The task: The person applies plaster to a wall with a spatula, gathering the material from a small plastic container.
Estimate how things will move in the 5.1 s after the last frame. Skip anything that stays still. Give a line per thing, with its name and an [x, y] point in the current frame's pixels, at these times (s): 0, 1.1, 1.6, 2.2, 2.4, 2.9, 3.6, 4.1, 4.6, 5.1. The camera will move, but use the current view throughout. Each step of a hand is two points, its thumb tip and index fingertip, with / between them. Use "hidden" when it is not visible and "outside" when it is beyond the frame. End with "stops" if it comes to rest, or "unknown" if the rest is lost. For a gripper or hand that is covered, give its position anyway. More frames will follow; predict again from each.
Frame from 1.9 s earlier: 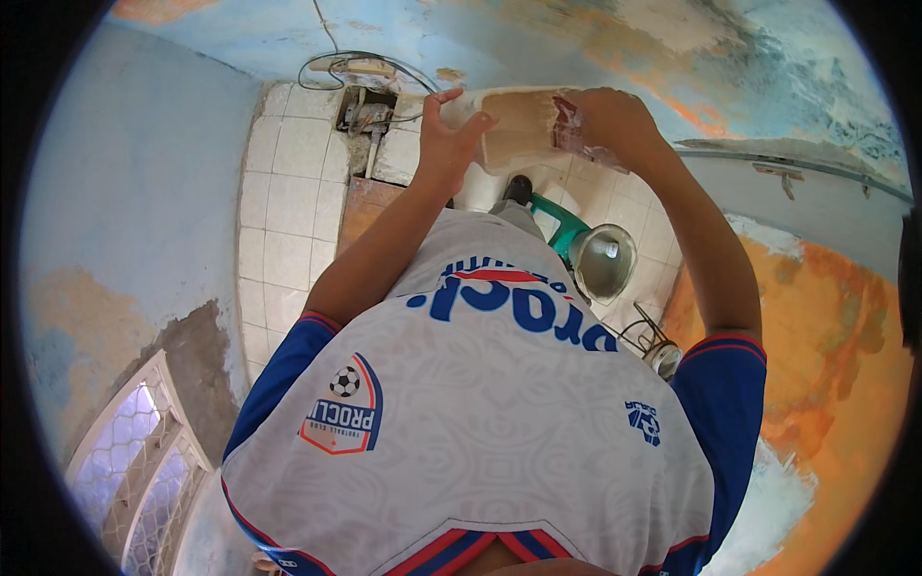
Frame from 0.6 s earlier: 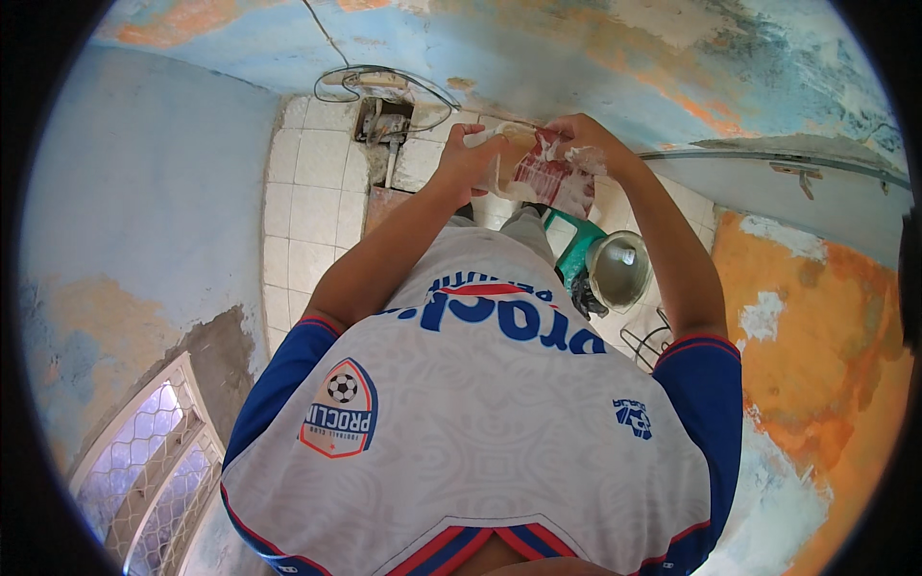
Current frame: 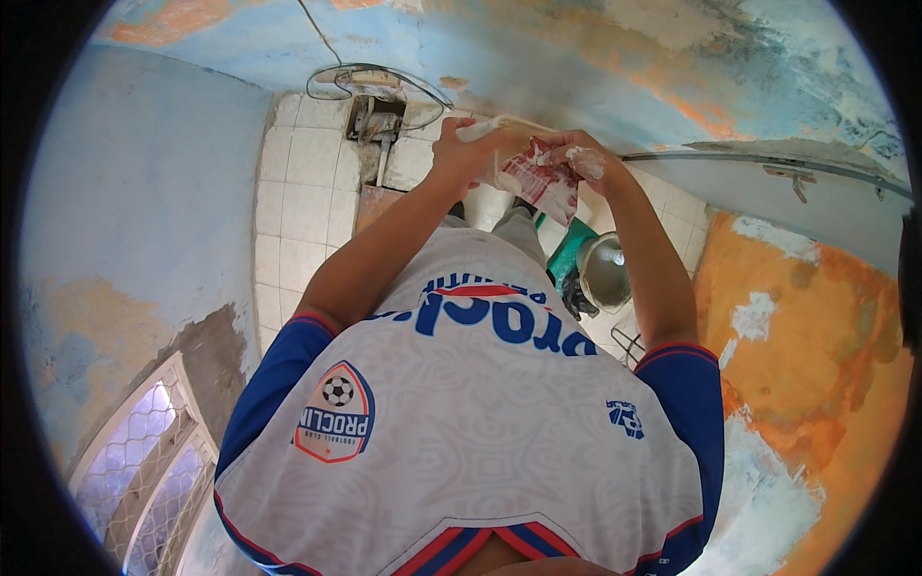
cream rectangular plastic container: [504, 148] [557, 118] [620, 129] [603, 118] [594, 113] [581, 121] [590, 132] [590, 137] [588, 133] [579, 125]
red plaster-smeared spatula: [542, 180] [641, 146] [781, 148] hidden hidden hidden hidden hidden hidden hidden
left hand: [504, 138]/[471, 125] [514, 108]/[499, 103] [583, 109]/[576, 104] [571, 104]/[560, 99] [562, 103]/[547, 98] [550, 117]/[533, 111] [558, 125]/[542, 121] [557, 134]/[540, 128] [555, 128]/[535, 123] [549, 124]/[528, 118]
right hand: [546, 162]/[531, 149] [668, 148]/[663, 124] [795, 180]/[796, 154] unknown

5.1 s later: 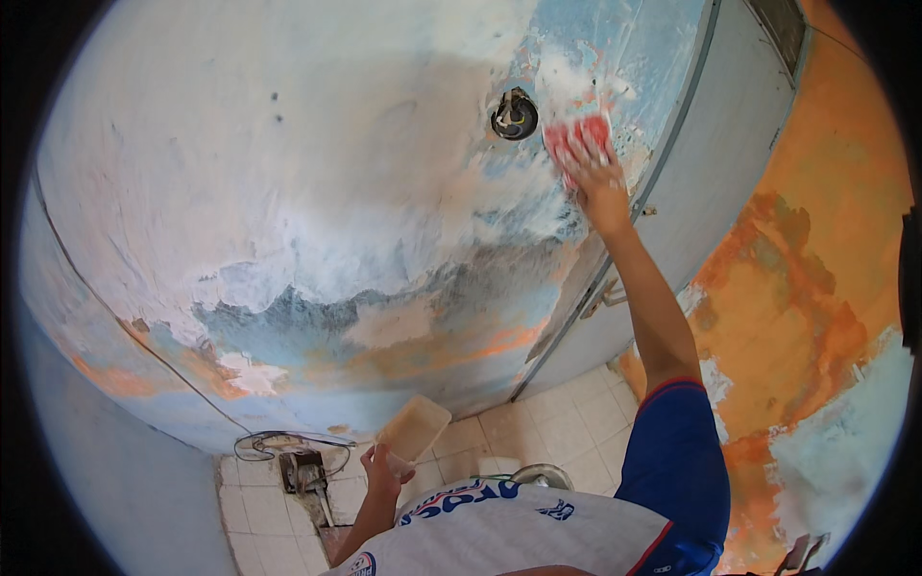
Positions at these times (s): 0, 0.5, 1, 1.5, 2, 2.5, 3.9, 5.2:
cream rectangular plastic container: [412, 431] [411, 428] [418, 432] [398, 443] [377, 452] [397, 436] [403, 436] [394, 434]
red plaster-smeared spatula: [579, 145] [572, 34] [590, 217] [599, 289] [610, 219] [616, 248] [591, 255] [664, 207]
left hand: [386, 445]/[378, 445] [383, 443]/[374, 446] [386, 447]/[380, 446] [371, 457]/[365, 456] [357, 469]/[358, 460] [369, 451]/[372, 445] [378, 454]/[377, 448] [370, 455]/[365, 451]
right hand: [581, 177]/[561, 148] [583, 68]/[560, 35] [596, 231]/[600, 208] [600, 291]/[610, 278] [595, 235]/[610, 212] [607, 254]/[619, 239] [585, 275]/[596, 250] [655, 216]/[667, 196]

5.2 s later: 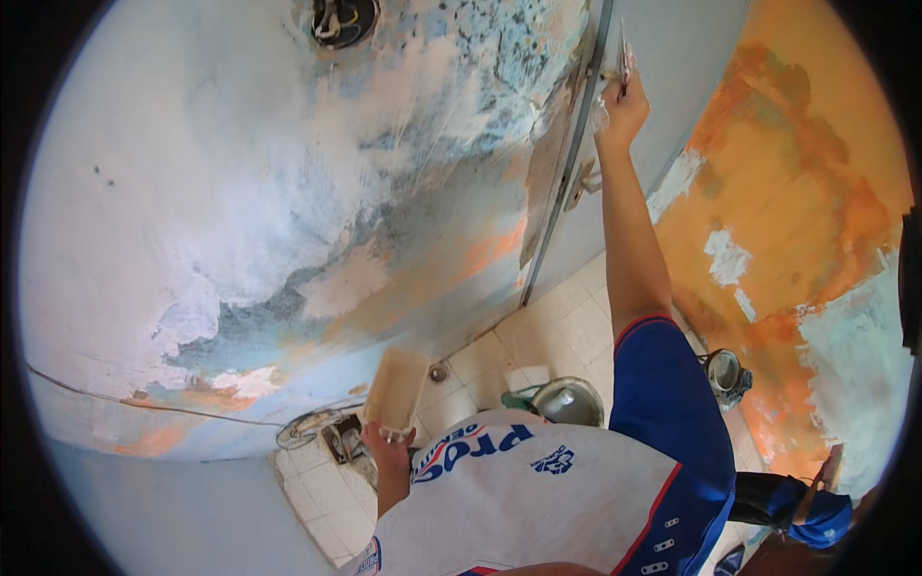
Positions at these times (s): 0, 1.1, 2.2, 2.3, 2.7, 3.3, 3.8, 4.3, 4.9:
cream rectangular plastic container: [395, 390] [390, 363] [380, 362] [384, 364] [400, 367] [421, 396] [390, 433] [362, 462] [337, 448]
red plaster-smeared spatula: [624, 65] [398, 342] [445, 319] [451, 315] [460, 322] [463, 380] [436, 428] [410, 459] [332, 450]
left hand: [376, 420]/[374, 415] [366, 392]/[359, 387] [355, 397]/[360, 383] [361, 399]/[356, 391] [377, 395]/[359, 388] [404, 409]/[385, 400] [386, 443]/[360, 433] [352, 475]/[337, 467] [321, 473]/[325, 464]
right hand: [616, 78]/[625, 51] [427, 356]/[405, 353] [457, 322]/[454, 306] [458, 308]/[453, 294] [452, 307]/[447, 304] [446, 371]/[444, 370] [422, 422]/[418, 419] [399, 443]/[393, 433] [362, 454]/[345, 458]

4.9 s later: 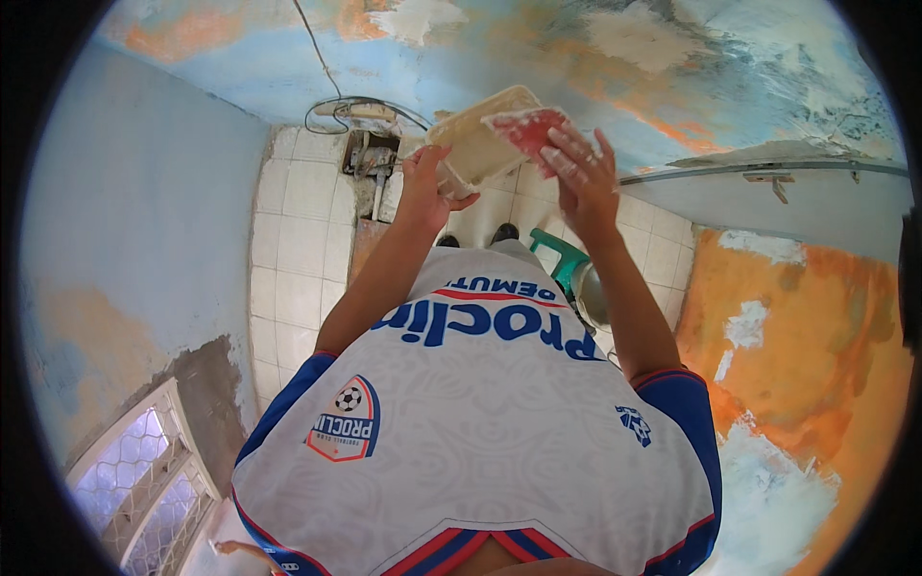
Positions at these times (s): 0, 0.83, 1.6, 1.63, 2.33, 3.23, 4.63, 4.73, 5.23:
cream rectangular plastic container: [483, 140] [488, 134] [498, 155] [497, 157] [495, 161] [498, 160] [531, 189] [534, 186] [517, 172]
red plaster-smeared spatula: [530, 134] [605, 133] [557, 189] [557, 191] [527, 204] [494, 180] [530, 181] [533, 176] [574, 134]
left hand: [446, 149]/[431, 147] [441, 147]/[424, 134] [478, 176]/[435, 143] [479, 177]/[435, 143] [475, 174]/[440, 146] [457, 165]/[431, 142] [484, 165]/[491, 165] [486, 163]/[492, 163] [474, 167]/[472, 166]
right hand: [559, 166]/[545, 153] [621, 121]/[628, 98] [558, 162]/[555, 140] [559, 164]/[555, 142] [533, 181]/[523, 162] [510, 167]/[490, 156] [532, 163]/[505, 151] [535, 162]/[508, 149] [605, 127]/[598, 101]

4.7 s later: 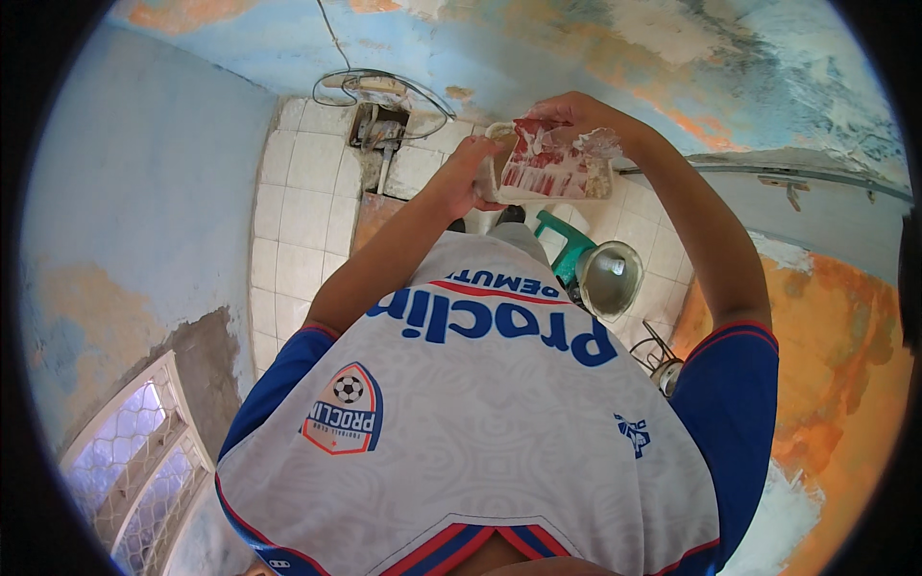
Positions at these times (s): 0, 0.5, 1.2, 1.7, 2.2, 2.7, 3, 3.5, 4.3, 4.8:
cream rectangular plastic container: [545, 168] [528, 153] [620, 114] [614, 114] [584, 114] [589, 118] [588, 122] [593, 118] [589, 114] [587, 114]
red plaster-smeared spatula: [545, 158] [590, 118] [729, 127] [822, 182] [827, 141] [826, 142] [822, 155] [790, 131] [864, 190] [786, 83]
left hand: [496, 142]/[502, 143] [483, 145]/[481, 144] [581, 101]/[572, 104] [587, 103]/[576, 106] [559, 110]/[553, 110] [564, 116]/[554, 114] [563, 119]/[552, 118] [571, 118]/[559, 117] [559, 115]/[557, 116] [559, 117]/[548, 114]
right hand: [547, 144]/[520, 129] [623, 114]/[617, 86] [751, 151]/[744, 125] [818, 190]/[824, 188] [801, 123]/[820, 128] [803, 129]/[823, 131] [806, 151]/[829, 152] [778, 143]/[800, 133] [852, 182]/[868, 183] [778, 98]/[800, 90]

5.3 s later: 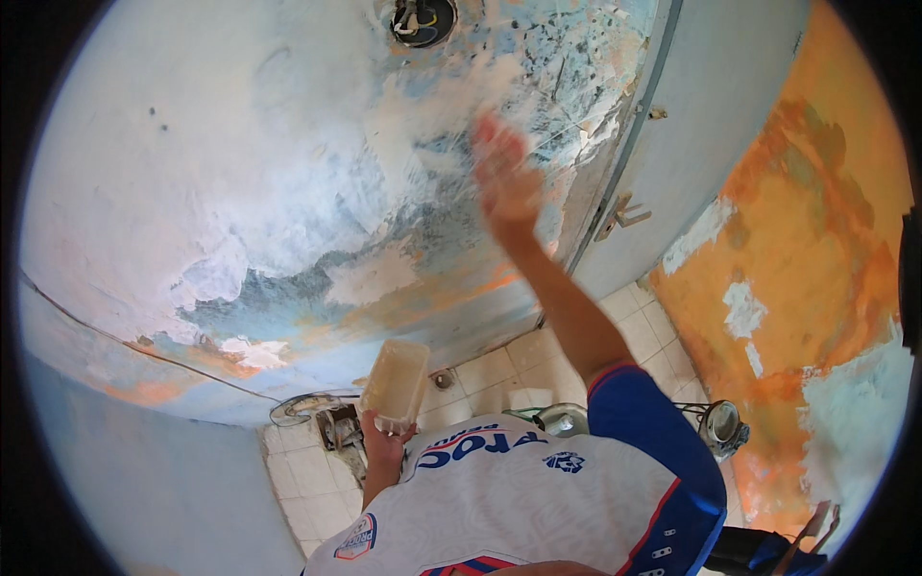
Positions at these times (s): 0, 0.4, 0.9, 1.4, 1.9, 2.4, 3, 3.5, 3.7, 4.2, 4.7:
cream rectangular plastic container: [396, 383] [402, 386] [395, 384] [398, 387] [407, 390] [404, 393] [391, 395] [386, 382] [388, 387] [366, 403] [363, 420]
red plaster-smeared spatula: [497, 143] [603, 73] [464, 188] [440, 190] [537, 76] [599, 76] [578, 131] [458, 245] [598, 126] [447, 230] [408, 273]
left hand: [373, 409]/[382, 399] [376, 413]/[384, 406] [372, 412]/[380, 404] [375, 413]/[384, 404] [382, 414]/[390, 407] [376, 420]/[385, 410] [369, 423]/[376, 415] [363, 412]/[371, 401] [366, 415]/[372, 404] [352, 434]/[359, 423] [351, 454]/[359, 440]
right hand: [516, 171]/[511, 131] [585, 89]/[586, 62] [477, 214]/[470, 188] [434, 212]/[426, 186] [513, 108]/[517, 74] [571, 114]/[581, 82] [555, 171]/[555, 164] [464, 261]/[458, 236] [545, 177]/[555, 151] [442, 260]/[441, 230] [410, 297]/[397, 272]

